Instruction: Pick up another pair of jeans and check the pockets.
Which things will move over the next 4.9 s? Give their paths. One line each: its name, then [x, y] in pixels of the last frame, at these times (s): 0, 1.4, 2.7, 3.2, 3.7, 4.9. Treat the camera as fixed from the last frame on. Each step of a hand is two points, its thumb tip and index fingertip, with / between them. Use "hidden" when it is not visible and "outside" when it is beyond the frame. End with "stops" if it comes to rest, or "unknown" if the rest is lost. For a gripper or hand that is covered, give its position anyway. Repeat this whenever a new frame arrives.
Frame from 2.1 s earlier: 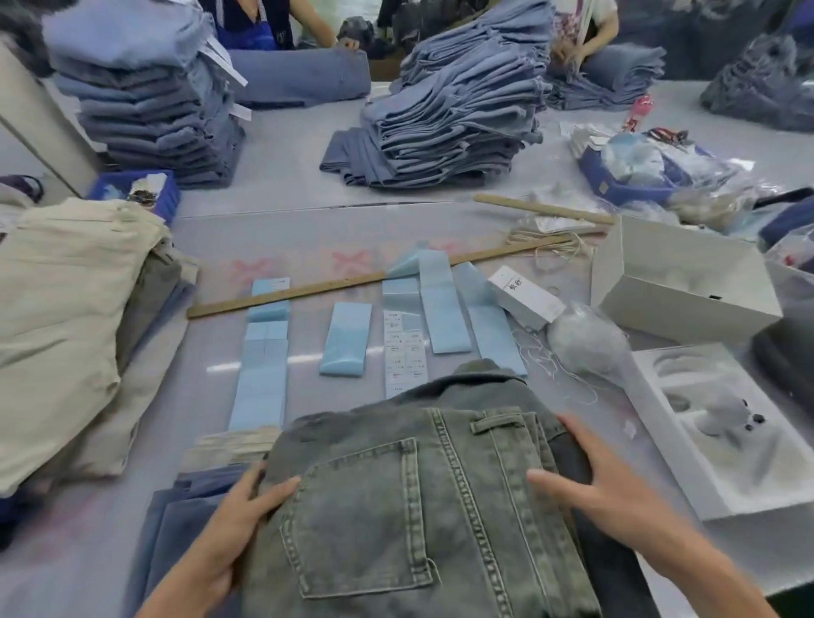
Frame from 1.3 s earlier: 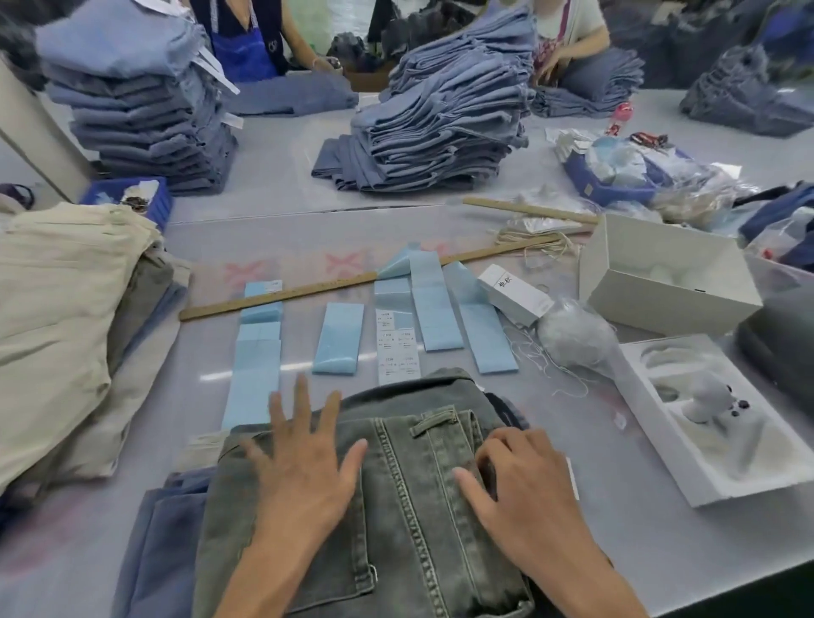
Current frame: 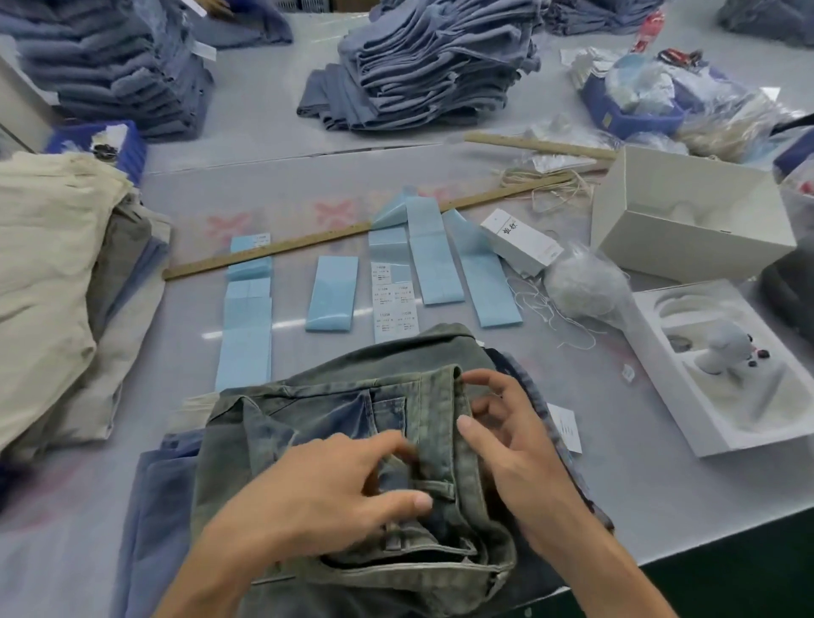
gray-green jeans: [356, 497] [352, 501] [335, 516] stops
left hand: [438, 493]/[415, 466] [369, 567]/[380, 494] [366, 454]/[369, 400] [373, 455]/[373, 400] [376, 461]/[379, 403] [374, 466]/[375, 407]
right hand: [459, 419]/[460, 381] [425, 477]/[416, 461] [360, 508]/[377, 469] [393, 495]/[390, 465] [366, 511]/[391, 466] [398, 525]/[399, 506]

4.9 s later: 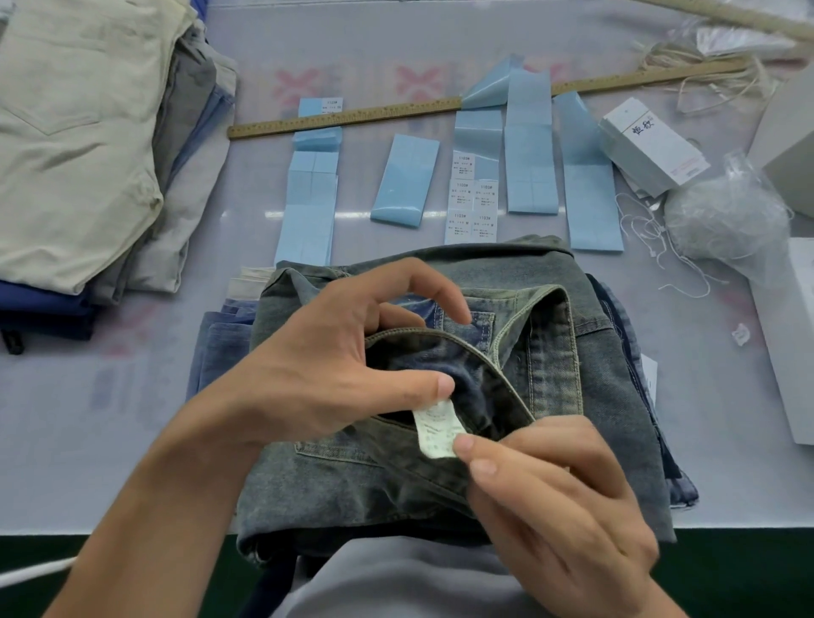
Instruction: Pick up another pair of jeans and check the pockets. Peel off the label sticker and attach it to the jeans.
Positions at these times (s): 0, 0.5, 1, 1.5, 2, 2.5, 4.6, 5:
gray-green jeans: [407, 423] [407, 427] [405, 424] [407, 424] [408, 425] [405, 418] [393, 259] [393, 259]
left hand: [455, 381]/[467, 313] [435, 436]/[460, 324] [428, 405]/[456, 299] [440, 367]/[458, 285] [451, 351]/[465, 283] [442, 391]/[468, 289] unknown
right hand: [469, 448]/[482, 434] [460, 459]/[466, 435] [449, 434]/[468, 423] [460, 375]/[458, 402] [498, 385]/[491, 403] [503, 374]/[496, 399] unknown

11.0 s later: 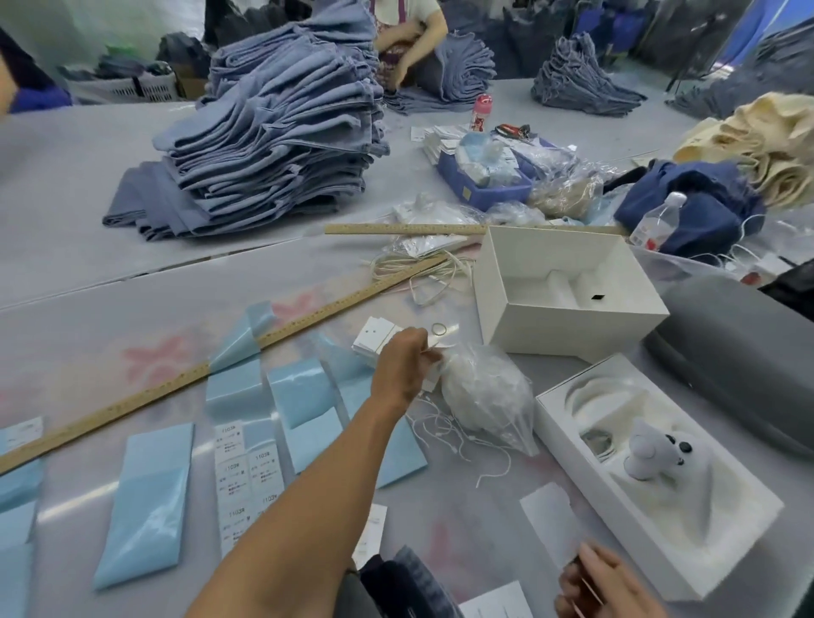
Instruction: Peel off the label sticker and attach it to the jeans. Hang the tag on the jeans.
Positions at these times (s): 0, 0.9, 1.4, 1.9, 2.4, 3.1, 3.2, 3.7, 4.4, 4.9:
small white size sticker: [555, 525] [523, 450] [528, 491] outside outside outside outside outside outside outside
white printed hang tag: [397, 342] [420, 358] [351, 524] outside outside outside outside outside outside outside
thin white tag string: hidden hidden hidden hidden hidden hidden hidden hidden [481, 470] [424, 576]
left hand: [436, 353]/[422, 359] [424, 335]/[416, 348] [369, 576]/[370, 569] outside outside outside outside outside outside outside
right hand: [569, 562]/[563, 566] [536, 473]/[543, 474] [547, 517]/[558, 522] outside outside outside outside outside [491, 486]/[488, 485] [426, 534]/[424, 532]

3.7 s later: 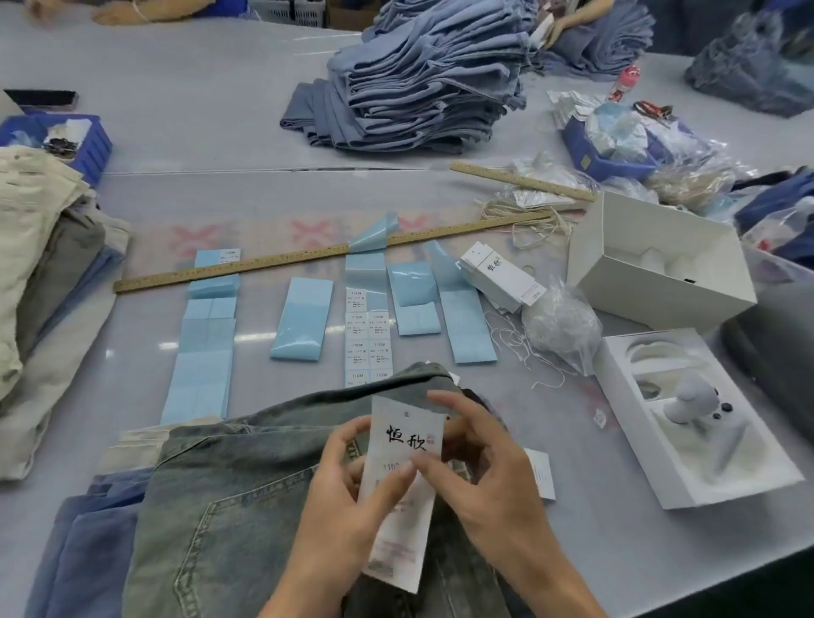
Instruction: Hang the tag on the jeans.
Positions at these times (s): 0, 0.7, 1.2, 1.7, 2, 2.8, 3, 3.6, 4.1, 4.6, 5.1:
small white size sticker: [398, 494] [388, 462] [398, 459] [397, 488] [398, 487] [400, 492] [399, 493] [415, 499] [411, 502] [445, 482] [440, 475]
white printed hang tag: [401, 494] [388, 457] [399, 453] [399, 485] [398, 485] [401, 489] [400, 491] [418, 499] [413, 500] [446, 479] [440, 473]
thin white tag string: hidden [541, 376] [512, 374] [407, 398] [404, 404] [404, 406] [403, 408] [398, 415] [390, 418] [405, 424] [399, 417]
left hand: [420, 470]/[384, 428] [392, 443]/[394, 426] [399, 435]/[402, 419] [400, 422]/[388, 418] [386, 424]/[387, 419] [391, 425]/[390, 418] [391, 426]/[390, 422] [367, 412]/[389, 418] [396, 426]/[387, 420] [358, 416]/[361, 413] [351, 404]/[354, 402]
right hand: [415, 458]/[431, 394] [547, 389]/[544, 389] [520, 353]/[520, 349] [408, 404]/[409, 395] [410, 410]/[414, 407] [411, 405]/[412, 399] [410, 407]/[411, 401] [405, 426]/[406, 415] [399, 435]/[398, 425] [470, 398]/[469, 396] [441, 400]/[443, 409]

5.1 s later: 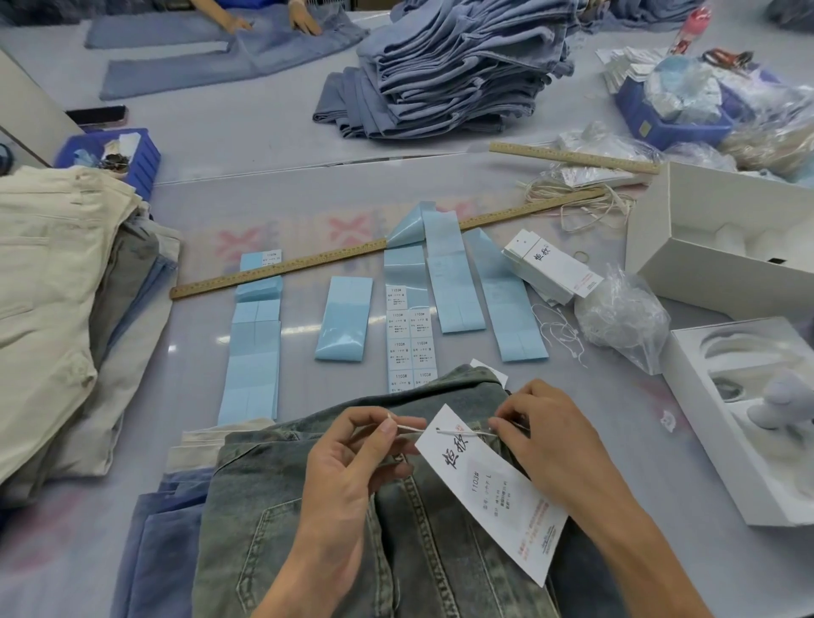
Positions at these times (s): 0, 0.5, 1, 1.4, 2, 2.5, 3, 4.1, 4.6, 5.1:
small white size sticker: [491, 496] [503, 508] [508, 518] [527, 534] [550, 551] [545, 545] hidden hidden [510, 527] hidden
white printed hang tag: [491, 493] [503, 507] [501, 510] [519, 559] [544, 543] [537, 537] [512, 526] [504, 525] [502, 520] [499, 520]
thin white tag string: [445, 432] [448, 448] [465, 481] [462, 588] [465, 485] [456, 485] [451, 477] [452, 461] [464, 443] [446, 439]
left hand: [394, 423]/[398, 420] [405, 429]/[412, 429] [442, 430]/[438, 431] [489, 526]/[478, 527] [455, 451]/[461, 469] [458, 448]/[439, 438] [441, 426]/[442, 429] [447, 416]/[427, 393] [474, 426]/[431, 385] [461, 409]/[426, 388]
right hand: [489, 410]/[491, 419] [489, 409]/[487, 423] [503, 442]/[497, 420] [479, 604]/[475, 577] [477, 419]/[449, 417] [478, 428]/[460, 430] [478, 443]/[462, 429] [465, 445]/[465, 426] [479, 429]/[477, 419] [438, 454]/[443, 450]

